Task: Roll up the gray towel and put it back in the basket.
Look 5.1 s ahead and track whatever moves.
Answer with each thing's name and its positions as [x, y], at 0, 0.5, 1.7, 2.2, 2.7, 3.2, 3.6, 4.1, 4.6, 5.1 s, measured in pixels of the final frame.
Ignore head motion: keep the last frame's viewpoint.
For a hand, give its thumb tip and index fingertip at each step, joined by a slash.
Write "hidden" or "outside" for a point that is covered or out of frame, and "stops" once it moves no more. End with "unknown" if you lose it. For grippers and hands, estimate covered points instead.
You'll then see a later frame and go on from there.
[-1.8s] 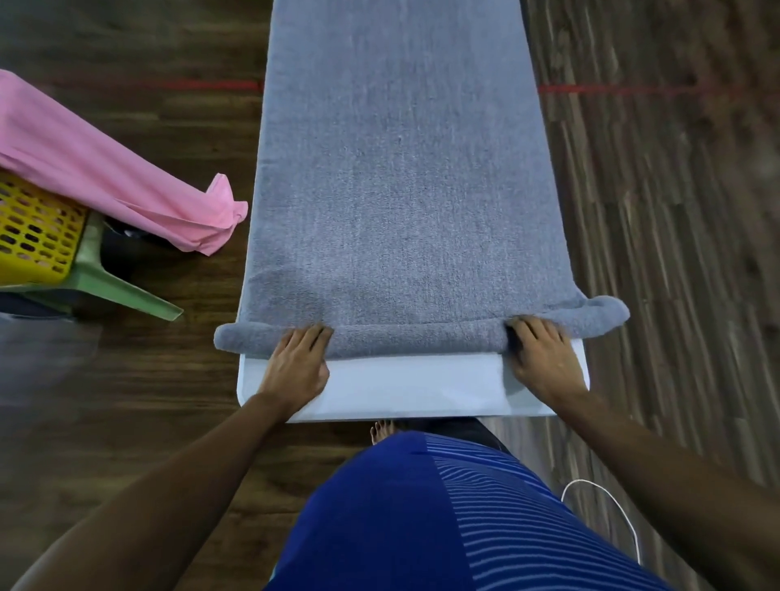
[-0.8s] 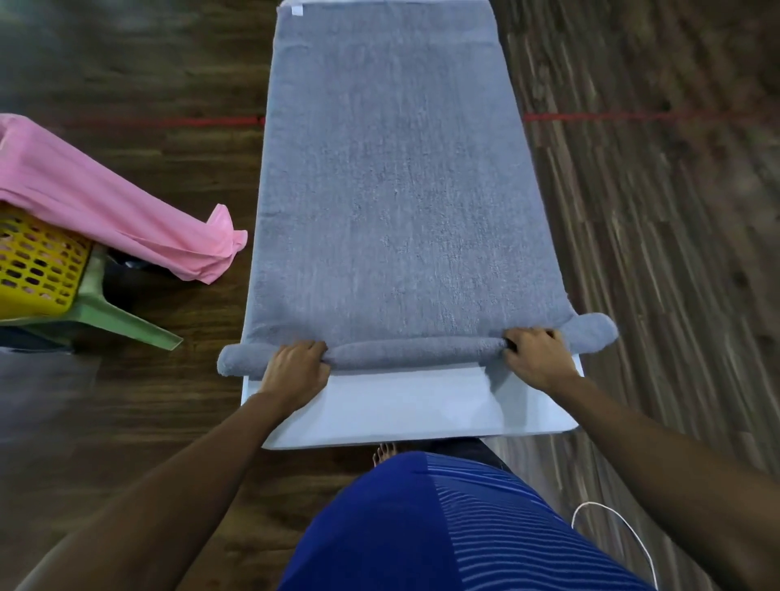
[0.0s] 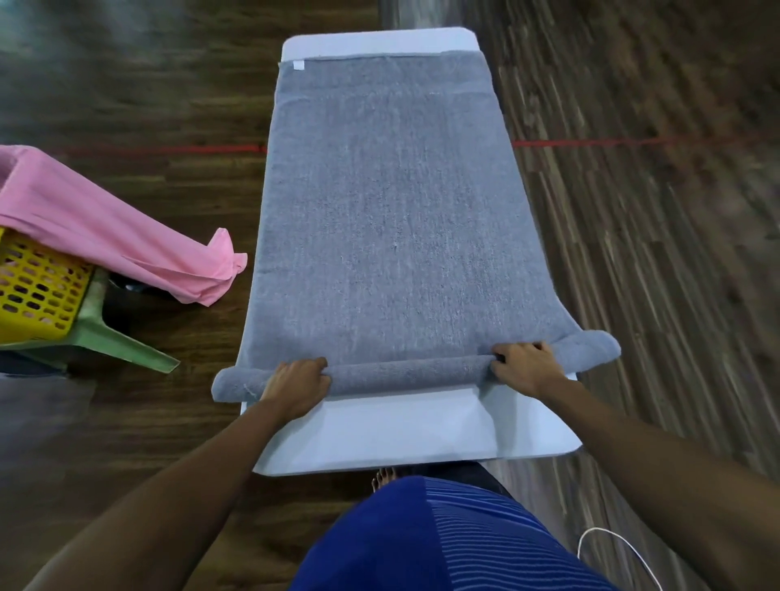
gray towel with white tag: [400, 238] [399, 234] [401, 246] [401, 247] [401, 254] [401, 263] [402, 262] [402, 264] [403, 280] [402, 273]
left hand: [324, 373]/[322, 378] [314, 398]/[319, 373] [300, 362]/[301, 357] [320, 371]/[321, 361] [326, 382]/[322, 362] [317, 376]/[312, 378] [323, 393]/[325, 362] [316, 364]/[313, 350] [317, 384]/[315, 383] [317, 384]/[320, 354]
right hand: [496, 363]/[494, 357] [507, 378]/[501, 355] [518, 354]/[525, 345] [512, 362]/[508, 348] [486, 382]/[497, 355] [502, 375]/[500, 358] [494, 377]/[489, 346] [497, 346]/[501, 339] [497, 376]/[492, 368] [493, 377]/[489, 345]

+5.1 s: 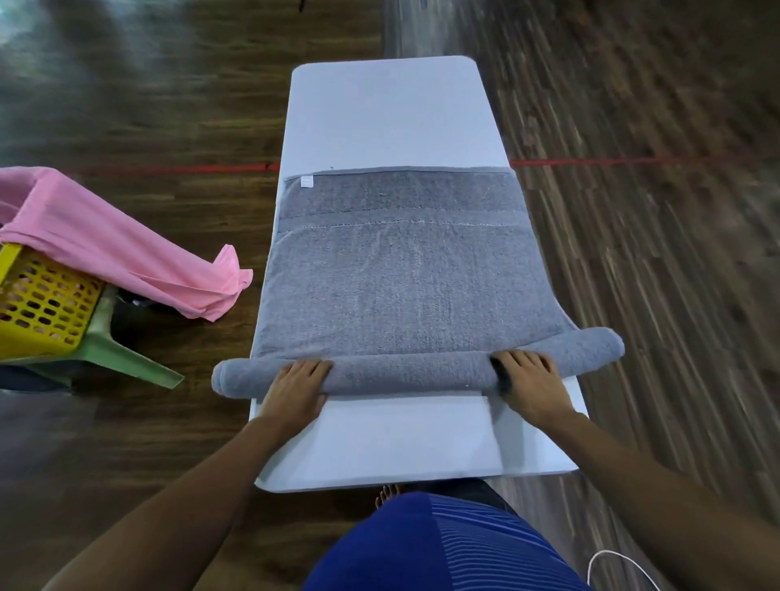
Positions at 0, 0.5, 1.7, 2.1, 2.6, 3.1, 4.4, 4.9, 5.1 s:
gray towel with white tag: [408, 290] [411, 299] [417, 334] [418, 321] [417, 337] [420, 360] [420, 335] [419, 314] [419, 286]
left hand: [325, 399]/[327, 370] [319, 366]/[313, 358] [332, 397]/[328, 390] [326, 392]/[331, 360] [327, 359]/[320, 352] [339, 390]/[331, 387] [331, 332]/[323, 321] [337, 326]/[324, 304] [344, 302]/[328, 295]
right hand: [499, 393]/[494, 361] [500, 353]/[508, 342] [504, 403]/[492, 375] [499, 392]/[492, 359] [491, 349]/[500, 337] [495, 385]/[491, 371] [494, 334]/[503, 309] [493, 321]/[498, 295] [482, 294]/[497, 282]

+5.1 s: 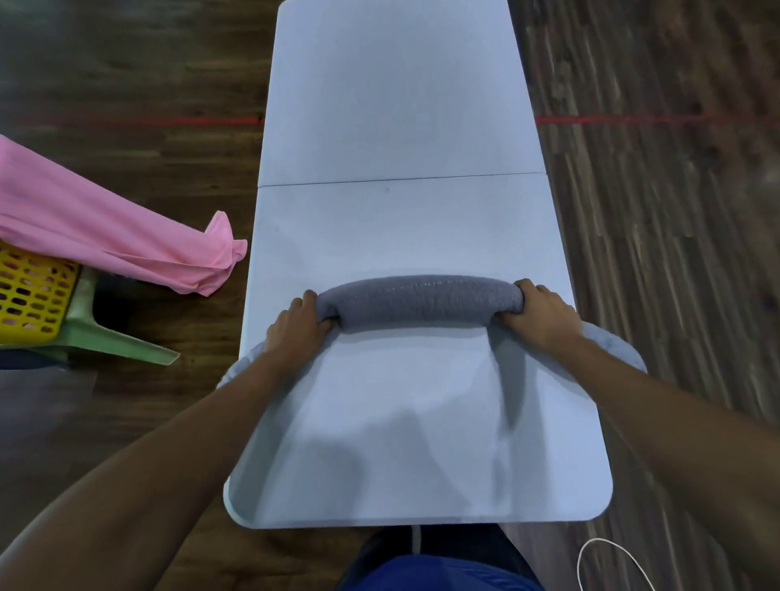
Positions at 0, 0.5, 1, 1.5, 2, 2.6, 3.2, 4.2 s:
gray towel with white tag: [422, 302] [440, 320] [423, 342] [396, 345] [283, 372] outside outside outside
left hand: [334, 320]/[315, 309] [399, 335]/[372, 335] [399, 347]/[407, 370] [315, 413]/[298, 382] [205, 435]/[194, 411] outside outside outside
right hand: [496, 314]/[515, 298] [445, 324]/[470, 322] [402, 323]/[474, 322] [378, 364]/[437, 306] [281, 379]/[306, 322] outside outside outside

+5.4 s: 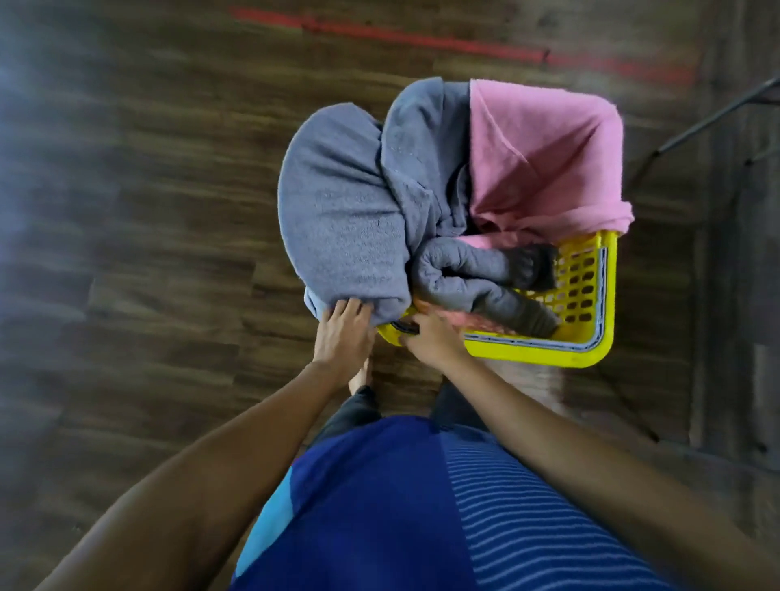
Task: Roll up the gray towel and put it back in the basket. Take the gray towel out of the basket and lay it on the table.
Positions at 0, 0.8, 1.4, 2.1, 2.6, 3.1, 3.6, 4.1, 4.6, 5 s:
left hand: [366, 333]/[365, 317] [366, 275]/[371, 283] [358, 281]/[367, 277] [385, 323]/[375, 300] [360, 289]/[362, 284] [343, 285]/[347, 264] [338, 260]/[343, 273] [341, 283]/[337, 286] [364, 277]/[365, 281] [319, 273]/[323, 289]
right hand: [398, 335]/[400, 320] [392, 305]/[399, 302] [367, 311]/[369, 307] [380, 293]/[402, 287] [395, 292]/[382, 266] [375, 276]/[374, 277] [396, 284]/[394, 286] [409, 276]/[401, 267] [396, 284]/[391, 280] [414, 287]/[407, 277]

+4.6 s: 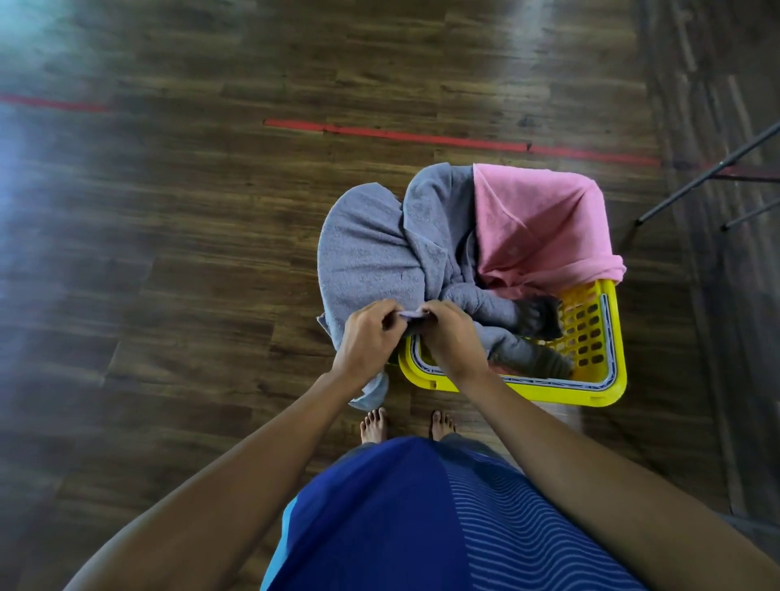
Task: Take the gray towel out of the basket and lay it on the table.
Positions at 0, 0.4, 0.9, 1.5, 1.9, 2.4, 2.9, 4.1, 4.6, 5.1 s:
gray towel with white tag: [369, 268] [370, 273] [370, 267] [369, 265] [370, 259] [367, 253] [369, 262] [381, 289] [384, 268] [358, 239]
left hand: [399, 316]/[400, 320] [360, 314]/[364, 327] [388, 308]/[389, 313] [398, 309]/[397, 311] [391, 282]/[388, 306] [392, 294]/[396, 282] [369, 255]/[384, 259] [404, 208]/[415, 194] [404, 161]/[399, 133] [249, 42]/[270, 51]
right hand: [425, 324]/[421, 321] [440, 328]/[433, 320] [422, 312]/[413, 310] [410, 308]/[412, 312] [424, 331]/[426, 341] [416, 284]/[404, 284] [440, 302]/[429, 298] [434, 193]/[424, 184] [413, 152]/[418, 152] [413, 207]/[426, 223]

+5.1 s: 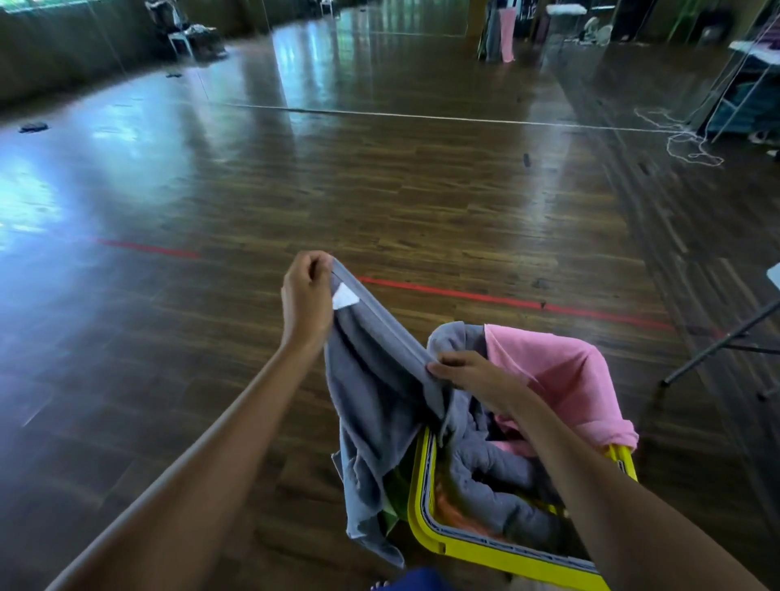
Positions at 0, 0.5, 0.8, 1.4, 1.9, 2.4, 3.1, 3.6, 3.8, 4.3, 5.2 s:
gray towel with white tag: [378, 390] [385, 398] [367, 382] [391, 354] [378, 338] [382, 336] [310, 459] outside outside outside outside
left hand: [323, 260]/[335, 265] [377, 325]/[380, 332] [334, 304]/[332, 317] [390, 310]/[396, 317] [370, 305]/[372, 308] [385, 313]/[394, 311] [249, 400]/[268, 398] [400, 585]/outside outside outside outside
right hand: [425, 366]/[435, 380] [398, 311]/[407, 324] [432, 345]/[437, 357] [408, 311]/[421, 331] [430, 334]/[437, 346] [420, 326]/[439, 333] [342, 361]/[349, 373] [526, 554]/[532, 581] outside outside outside

